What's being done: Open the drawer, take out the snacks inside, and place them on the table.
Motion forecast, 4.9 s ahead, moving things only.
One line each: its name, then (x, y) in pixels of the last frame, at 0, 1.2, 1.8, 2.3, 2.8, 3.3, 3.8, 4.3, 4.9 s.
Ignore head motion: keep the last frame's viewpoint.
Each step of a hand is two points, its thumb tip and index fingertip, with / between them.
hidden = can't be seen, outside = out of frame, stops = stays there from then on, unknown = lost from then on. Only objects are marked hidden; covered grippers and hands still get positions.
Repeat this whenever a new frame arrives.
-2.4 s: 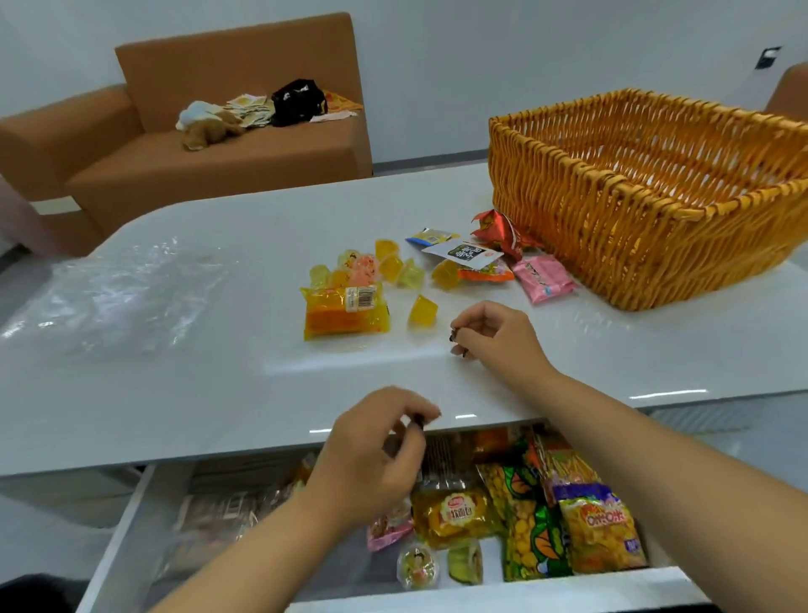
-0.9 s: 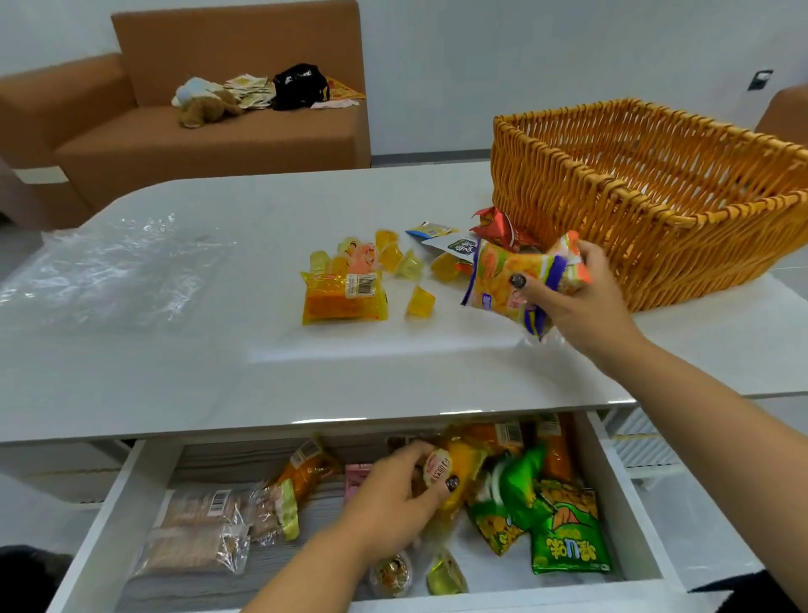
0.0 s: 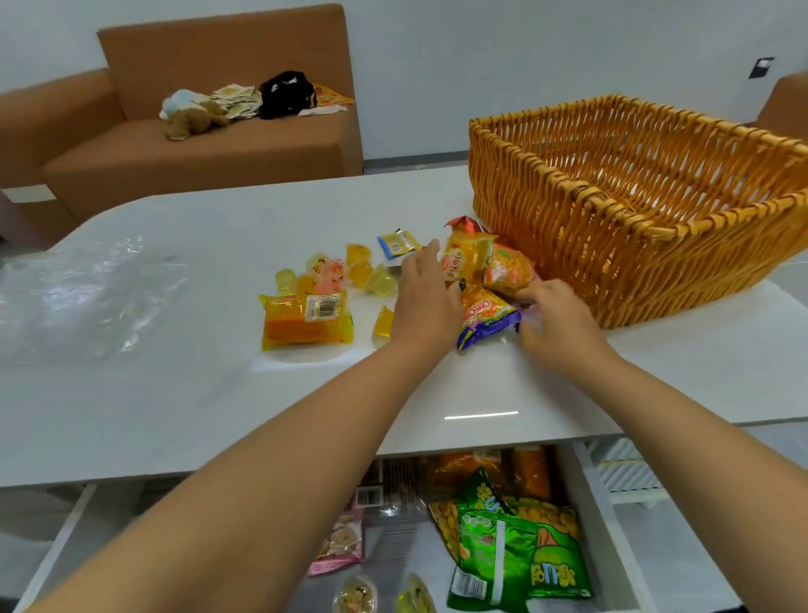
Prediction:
orange and purple snack bags: (495, 301) (477, 288) stops
yellow wrapped cake: (462, 259) (415, 282) stops
pair of green snack bags: (487, 546) (485, 574) (499, 605) (482, 398) (497, 364) (492, 364) (453, 338) (379, 263) (347, 263)
pair of small jelly cups: (385, 597) (385, 597) outside outside (398, 453) (372, 297) (364, 315) stops
left hand: (455, 280)/(438, 237) (406, 506)/(415, 463) outside/(435, 600) outside/(434, 606) (398, 456)/(395, 453) (380, 299)/(355, 286) (293, 344)/(259, 306) (286, 335)/(251, 301) (239, 414)/(249, 392)
right hand: (526, 322)/(519, 297) (490, 560)/(474, 497) outside/(439, 554) (463, 380)/(460, 336) (500, 339)/(522, 323) (496, 340)/(516, 322) (449, 309)/(469, 276) (384, 231)/(400, 217) (296, 470)/(269, 470)

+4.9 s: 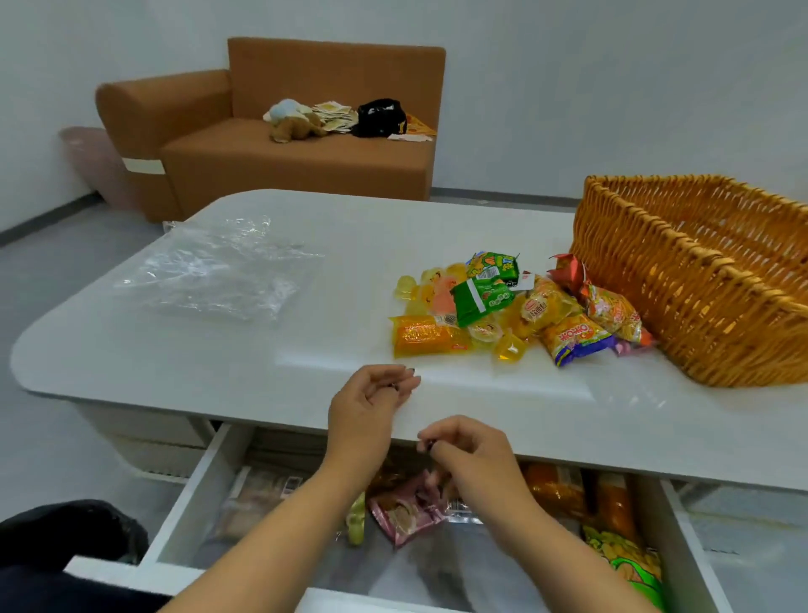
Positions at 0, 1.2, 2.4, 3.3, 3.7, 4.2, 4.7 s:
clear packet of brown biscuits: (256, 502) (274, 530) (344, 395) (353, 294) stops
brown snack in gold-edged wrapper: (353, 518) (328, 504) (397, 411) (399, 260) (404, 298) stops
clear packet of dark snacks: (477, 496) (477, 496) (477, 496) (477, 496) (477, 496) (477, 496) (466, 515)
yellow wrapped cake: (365, 486) (365, 486) (365, 486) (365, 486) (365, 486) (365, 486) (364, 506)
left hand: (389, 392)/(403, 374) (250, 550)/(269, 509) (354, 409)/(358, 369) (327, 355)/(292, 295) (317, 358)/(310, 310) (388, 545)/(400, 545) (435, 583)/(430, 496)
right hand: (439, 450)/(421, 444) (341, 524)/(338, 517) (356, 432)/(363, 390) (382, 270)/(402, 269) (434, 301)/(425, 284) (501, 538)/(487, 507) (484, 543)/(461, 480)

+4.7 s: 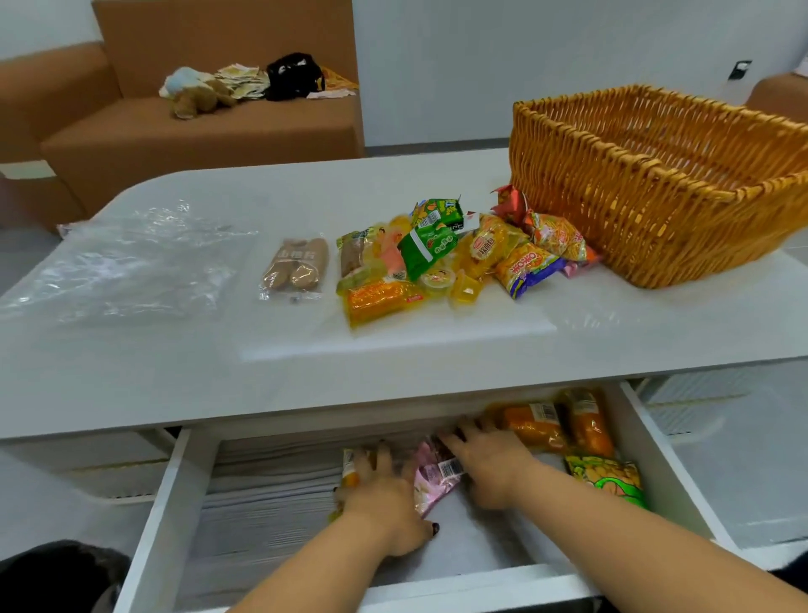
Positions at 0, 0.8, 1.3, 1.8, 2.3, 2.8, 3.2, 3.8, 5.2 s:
clear packet of dark snacks: (452, 458) (461, 282) (498, 274) (413, 244) (298, 300) stops
yellow wrapped cake: (528, 423) (461, 395) (420, 312) (411, 320) stops
pink snack packet: (431, 475) (420, 478) (405, 449) (404, 445) (347, 423) (352, 388) (382, 395) (372, 416) (326, 339)
yellow wrapped cake: (352, 474) hidden hidden (381, 503) (323, 509) (363, 465) (418, 468) (408, 479) (354, 393)
green snack bag with cartoon tongue: (607, 482) (607, 482) (607, 482) (607, 482) (607, 482) (607, 482) (585, 487) (562, 441) (464, 240)
orange wrapped cake: (588, 423) (588, 423) (588, 423) (588, 423) (588, 423) (588, 423) (588, 423) (579, 402) (475, 198)
left hand: (433, 526)/(415, 449) (401, 492)/(393, 466) (387, 462)/(378, 460) (403, 458)/(393, 482) (360, 450)/(373, 455) (362, 432)/(379, 414) (410, 436)/(414, 405) (403, 446)/(403, 415) (357, 347)/(343, 323)
right hand: (472, 479)/(442, 427) (452, 329)/(444, 301) (481, 286)/(482, 274) (409, 259)/(420, 228) (335, 315)/(347, 304) (552, 469)/(540, 454) (598, 501)/(566, 447) (554, 431)/(574, 430) (444, 187)/(446, 175)

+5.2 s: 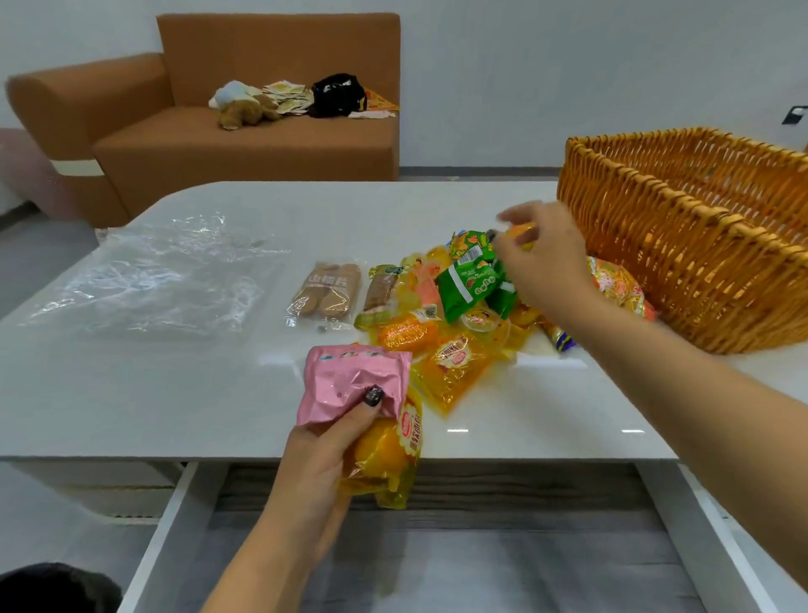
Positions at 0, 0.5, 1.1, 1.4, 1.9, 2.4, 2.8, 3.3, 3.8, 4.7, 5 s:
white drawer with metal handle: (436, 550) (436, 550) (436, 550) (436, 550) (438, 533) (439, 511) (437, 495) (436, 493) (442, 491) hidden hidden
pink snack packet: (355, 383) (360, 310) (343, 268) stops
yellow wrapped cake: (383, 452) (325, 372) (317, 297) (301, 284) stops
left hand: (392, 404)/(376, 369) (348, 357)/(326, 286) (357, 345)/(306, 272) (357, 335)/(320, 278) (430, 553)/(411, 400) (421, 523)/(414, 401) (403, 510)/(393, 436) (391, 504)/(392, 443) (443, 349)/(437, 305) (457, 194)/(451, 172) outside
right hand: (497, 227)/(499, 213) (379, 330)/(386, 308) (375, 265)/(379, 233) (409, 354)/(410, 316) (493, 541)/(490, 413) (493, 523)/(483, 407) (508, 510)/(518, 445) (506, 478)/(498, 437) (507, 330)/(503, 309) (531, 194)/(530, 182) outside/(613, 3)

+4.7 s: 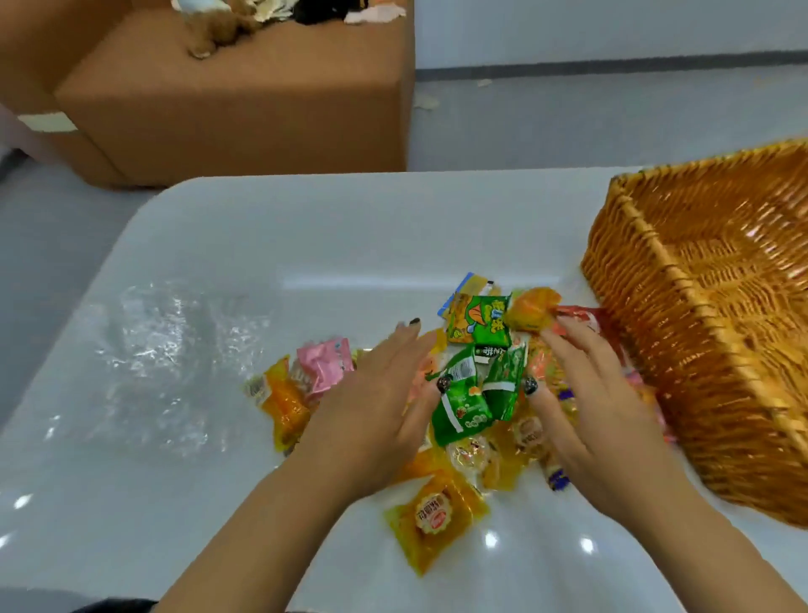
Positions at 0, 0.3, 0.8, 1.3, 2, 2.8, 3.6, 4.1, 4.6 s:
left hand: (436, 379)/(435, 321) (561, 200)/(533, 160) unknown
right hand: (529, 382)/(535, 331) (736, 216)/(690, 174) unknown

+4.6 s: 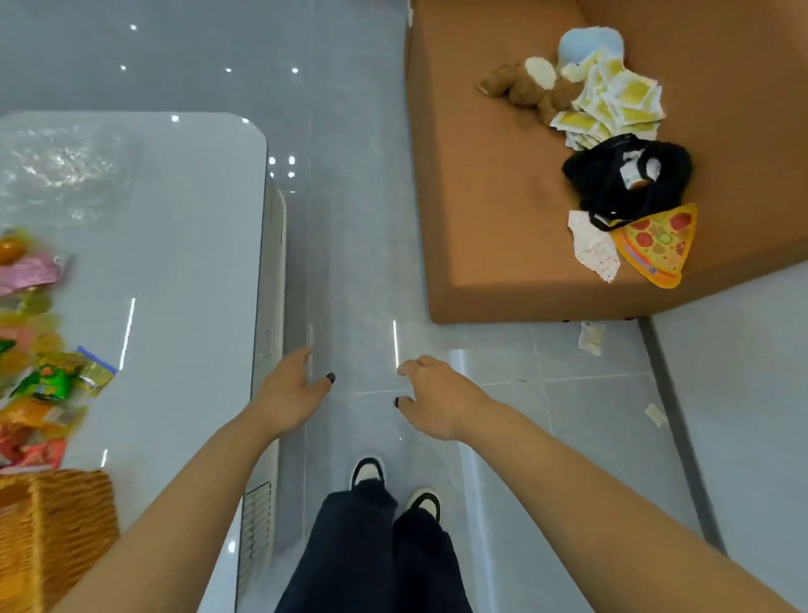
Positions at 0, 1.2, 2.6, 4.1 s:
white drawer with metal handle: (269, 341) (269, 341) (330, 328) (298, 330)
snack box with purple logo: hidden hidden (273, 392) (161, 384)
white cookie box: hidden hidden (304, 379) (260, 362)
left hand: (332, 375)/(319, 349) (286, 365)/(257, 351) (339, 366)/(336, 357) (183, 404)/(152, 406)
right hand: (398, 393)/(401, 369) (298, 354)/(264, 348) (336, 322)/(338, 325) (259, 341)/(261, 342)

